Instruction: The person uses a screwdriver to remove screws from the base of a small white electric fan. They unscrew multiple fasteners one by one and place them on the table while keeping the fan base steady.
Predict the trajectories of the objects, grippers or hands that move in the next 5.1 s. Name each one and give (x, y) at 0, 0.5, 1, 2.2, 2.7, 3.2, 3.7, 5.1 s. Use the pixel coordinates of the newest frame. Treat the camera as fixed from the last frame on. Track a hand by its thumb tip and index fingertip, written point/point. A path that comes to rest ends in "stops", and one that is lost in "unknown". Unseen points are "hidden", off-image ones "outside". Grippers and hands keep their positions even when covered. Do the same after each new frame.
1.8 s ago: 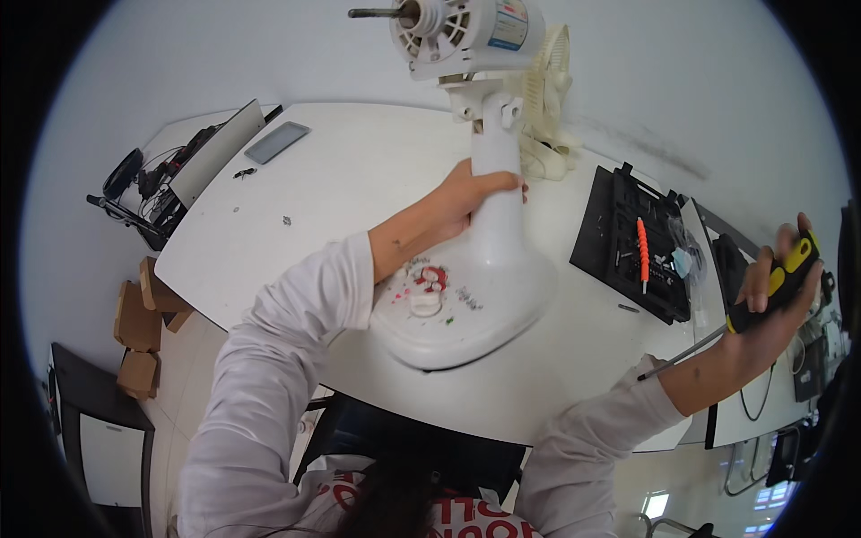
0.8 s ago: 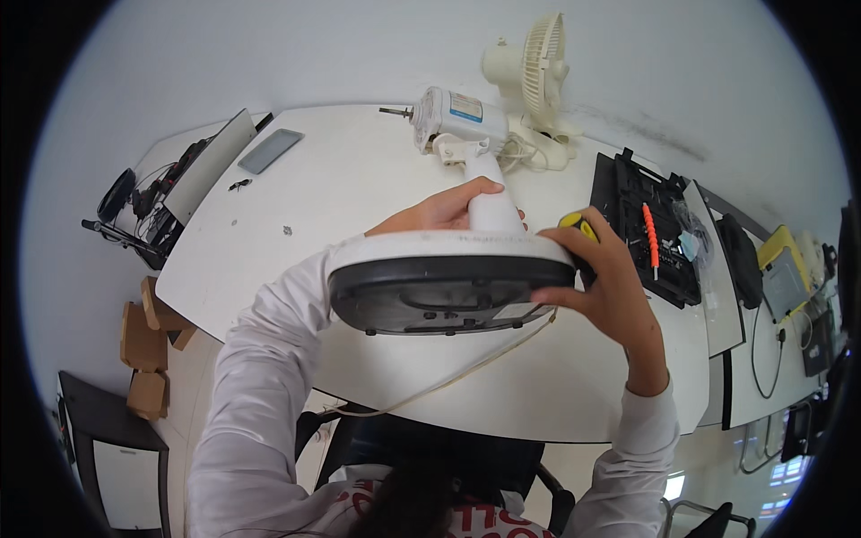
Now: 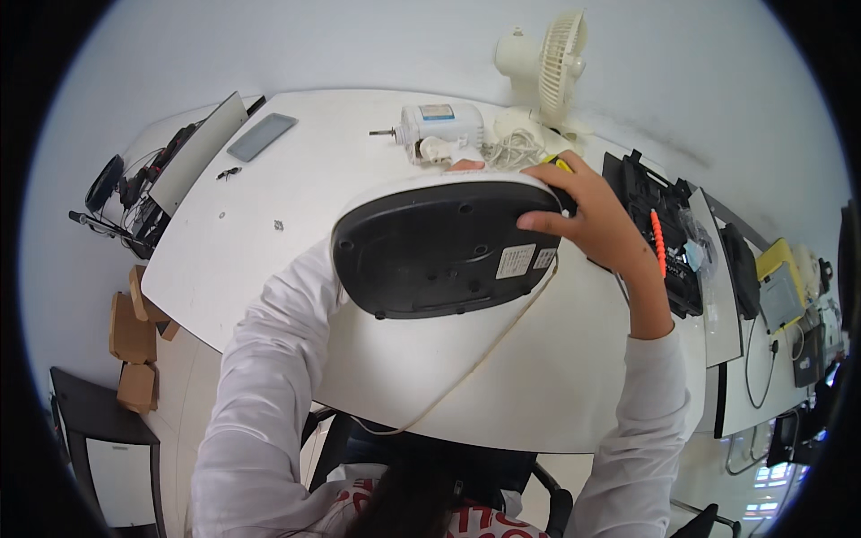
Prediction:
white electric fan with black-bottomed base: (448, 242) (454, 226) (457, 231) (484, 234) stops
black and yellow screwdriver: (565, 178) (583, 214) (658, 321) (534, 365) (474, 383) (466, 375) (480, 381) (467, 376)
left hand: (482, 180)/(503, 208) (405, 184)/(424, 203) (380, 235)/(368, 176) (418, 228)/(404, 172) stops
right hand: (520, 224)/(526, 179) (539, 199)/(546, 164) (670, 316)/(698, 198) (529, 426)/(599, 464) (467, 451)/(468, 508) (455, 459)/(422, 517) (459, 474)/(536, 490) (444, 474)/(468, 519)

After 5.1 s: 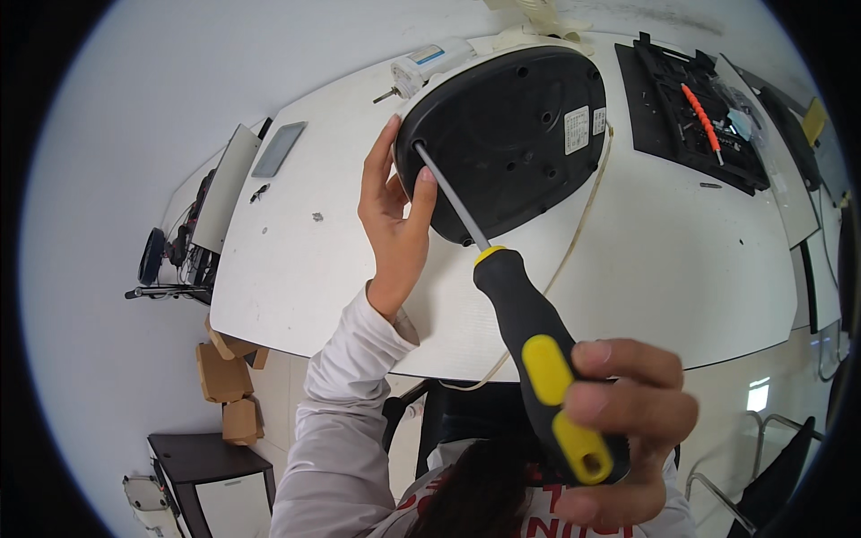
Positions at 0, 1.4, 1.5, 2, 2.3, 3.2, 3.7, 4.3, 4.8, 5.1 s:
black and yellow screwdriver: (513, 293) (520, 288) (516, 294) (514, 302) (518, 300) (523, 302) (516, 307) (516, 301) (509, 311) (512, 308)
right hand: (518, 421)/(539, 476) (511, 427)/(565, 448) (515, 407)/(573, 449) (512, 440)/(573, 466) (503, 422)/(566, 456) (506, 415)/(604, 439) (498, 428)/(587, 439) (500, 408)/(606, 445) (494, 419)/(584, 428) (507, 430)/(595, 409)

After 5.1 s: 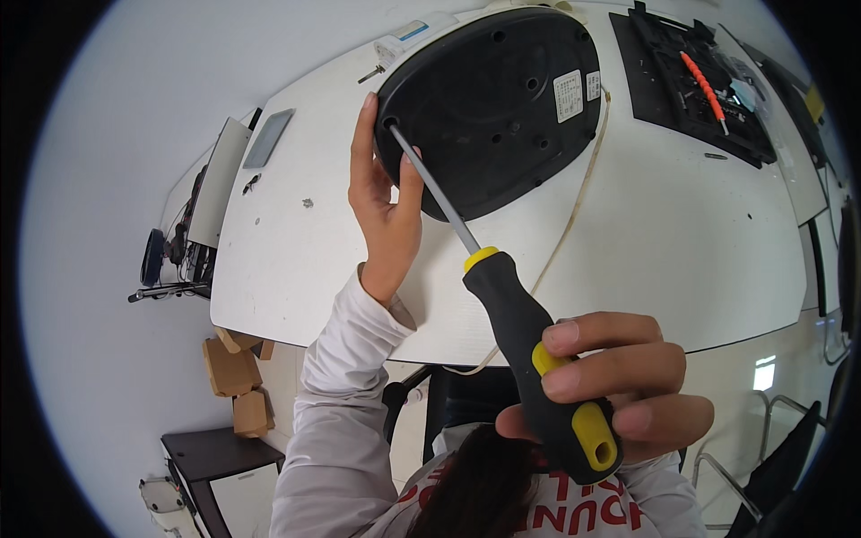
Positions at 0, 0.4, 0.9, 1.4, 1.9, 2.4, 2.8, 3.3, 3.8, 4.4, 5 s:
black and yellow screwdriver: (503, 293) (516, 294) (518, 313) (547, 344) (546, 374) (563, 310) (595, 257) (598, 242) (725, 202) (674, 168) (603, 186)
small silver screw: hidden (391, 123) (391, 123) (391, 130) (383, 159) (331, 204) (303, 230) (307, 215) (306, 215) (306, 215) hidden
left hand: (413, 151)/(370, 97) (414, 151)/(368, 96) (415, 150)/(368, 95) (407, 147)/(369, 97) (327, 166)/(368, 156) (315, 203)/(324, 195) (301, 227)/(309, 223) (310, 216)/(309, 215) (294, 224)/(291, 217) (457, 76)/(461, 31) (466, 72)/(469, 2)
right hand: (501, 429)/(598, 415) (505, 428)/(567, 466) (508, 433)/(557, 490) (535, 461)/(590, 515) (523, 484)/(590, 535) (583, 416)/(644, 414) (640, 336)/(690, 293) (651, 299)/(690, 258) (768, 273)/(779, 251) (724, 280)/(759, 244) (574, 387)/(748, 336)

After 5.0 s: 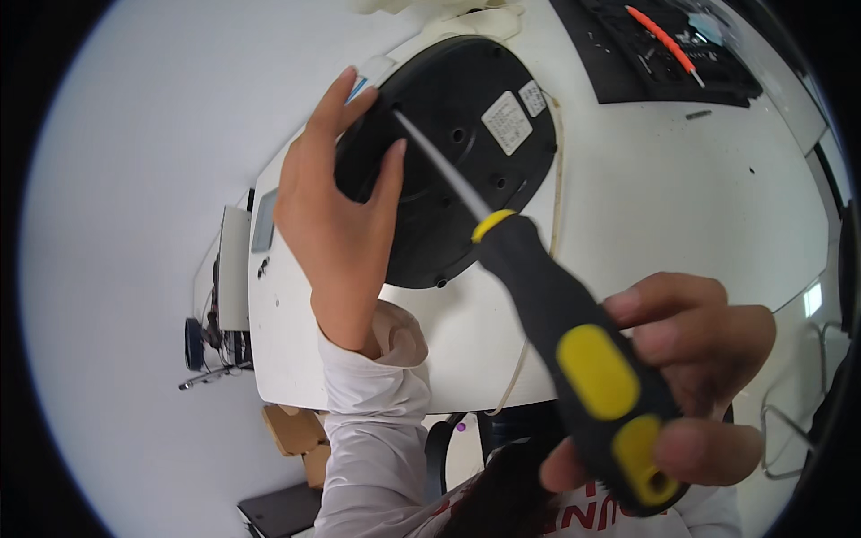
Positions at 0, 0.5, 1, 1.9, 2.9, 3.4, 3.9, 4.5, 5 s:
black and yellow screwdriver: (525, 269) (568, 235) (585, 225) (592, 209) (578, 228) (595, 219) (605, 217) (593, 219) (611, 207)
left hand: (391, 142)/(356, 76) (388, 134)/(370, 93) (393, 130)/(376, 90) (388, 141)/(372, 104) (401, 143)/(379, 110) (401, 137)/(380, 101) stops
right hand: (533, 459)/(665, 473) (565, 426)/(742, 338) (609, 402)/(717, 401) (619, 372)/(701, 368) (569, 443)/(691, 406) (624, 388)/(728, 357) (643, 400)/(804, 328) (631, 405)/(773, 306) (590, 382)/(759, 308)

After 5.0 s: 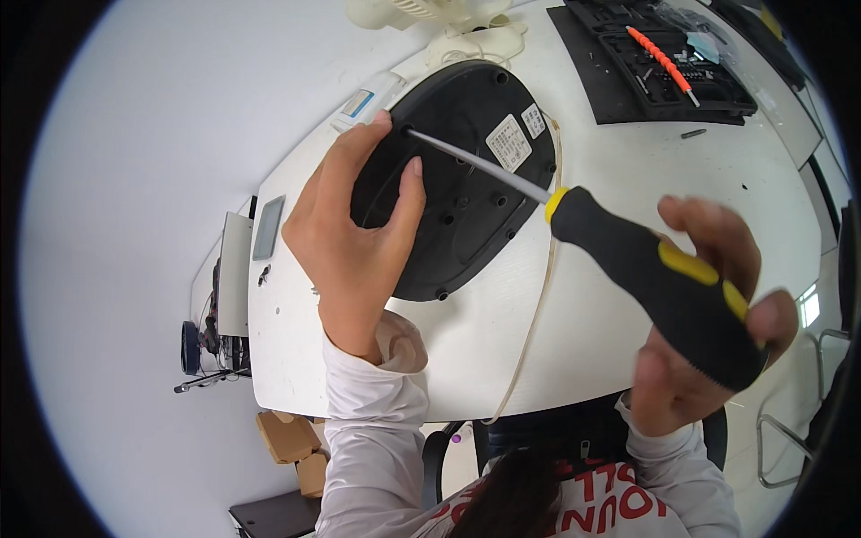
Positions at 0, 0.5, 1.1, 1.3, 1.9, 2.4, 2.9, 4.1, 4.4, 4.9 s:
black and yellow screwdriver: (595, 231) (595, 237) (595, 233) (589, 246) (605, 229) (601, 234) (589, 261) (689, 274) (715, 253) (737, 159)
small silver screw: hidden hidden hidden hidden hidden hidden hidden (389, 146) (387, 155) (293, 302)
left hand: (404, 162)/(383, 124) (406, 159)/(384, 127) (407, 160)/(386, 132) (400, 161)/(383, 127) (399, 161)/(384, 129) (398, 161)/(383, 128) (407, 158)/(386, 130) (377, 155)/(377, 128) (367, 158)/(376, 147) (280, 309)/(280, 305)
right hand: (578, 388)/(728, 318) (591, 398)/(742, 296) (585, 386)/(733, 284) (577, 402)/(747, 310) (628, 342)/(748, 260) (615, 358)/(747, 260) (584, 403)/(733, 278) (688, 395)/(798, 332) (751, 354)/(808, 289) (786, 212)/(779, 168)

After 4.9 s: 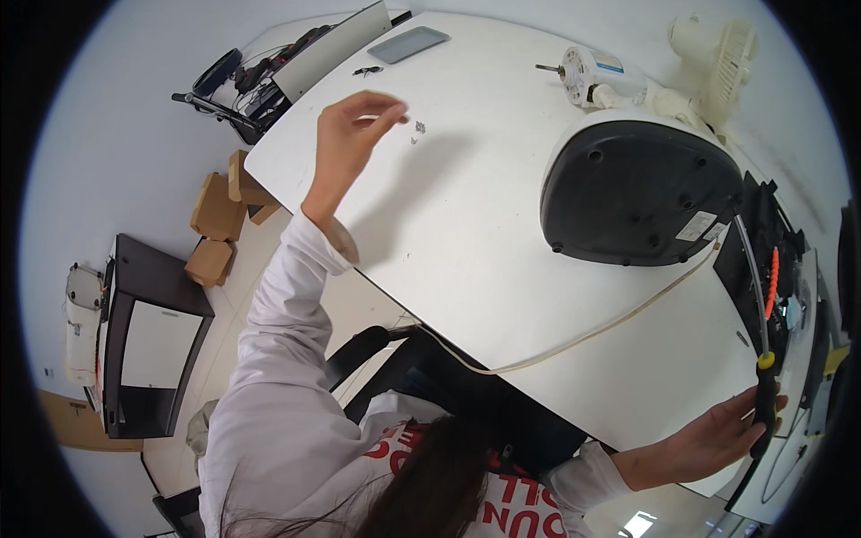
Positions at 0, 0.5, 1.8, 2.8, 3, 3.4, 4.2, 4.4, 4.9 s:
black and yellow screwdriver: (766, 379) (765, 388) (753, 388) (745, 343) (747, 343) (754, 341) (749, 340) (742, 339) (752, 341)
small silver screw: (406, 116) (410, 146) hidden (448, 141) stops
left hand: (403, 108)/(401, 106) (406, 146)/(398, 144) (466, 109)/(472, 70) (716, 191)/(737, 169) (718, 191)/(739, 171) (721, 192)/(736, 175) stops
right hand: (760, 429)/(774, 408) (762, 431)/(775, 413) (749, 430)/(763, 425) (724, 410)/(746, 407) (721, 400)/(748, 411) (726, 406)/(754, 414) (709, 393)/(747, 411) (702, 396)/(737, 411) (726, 404)/(759, 416)

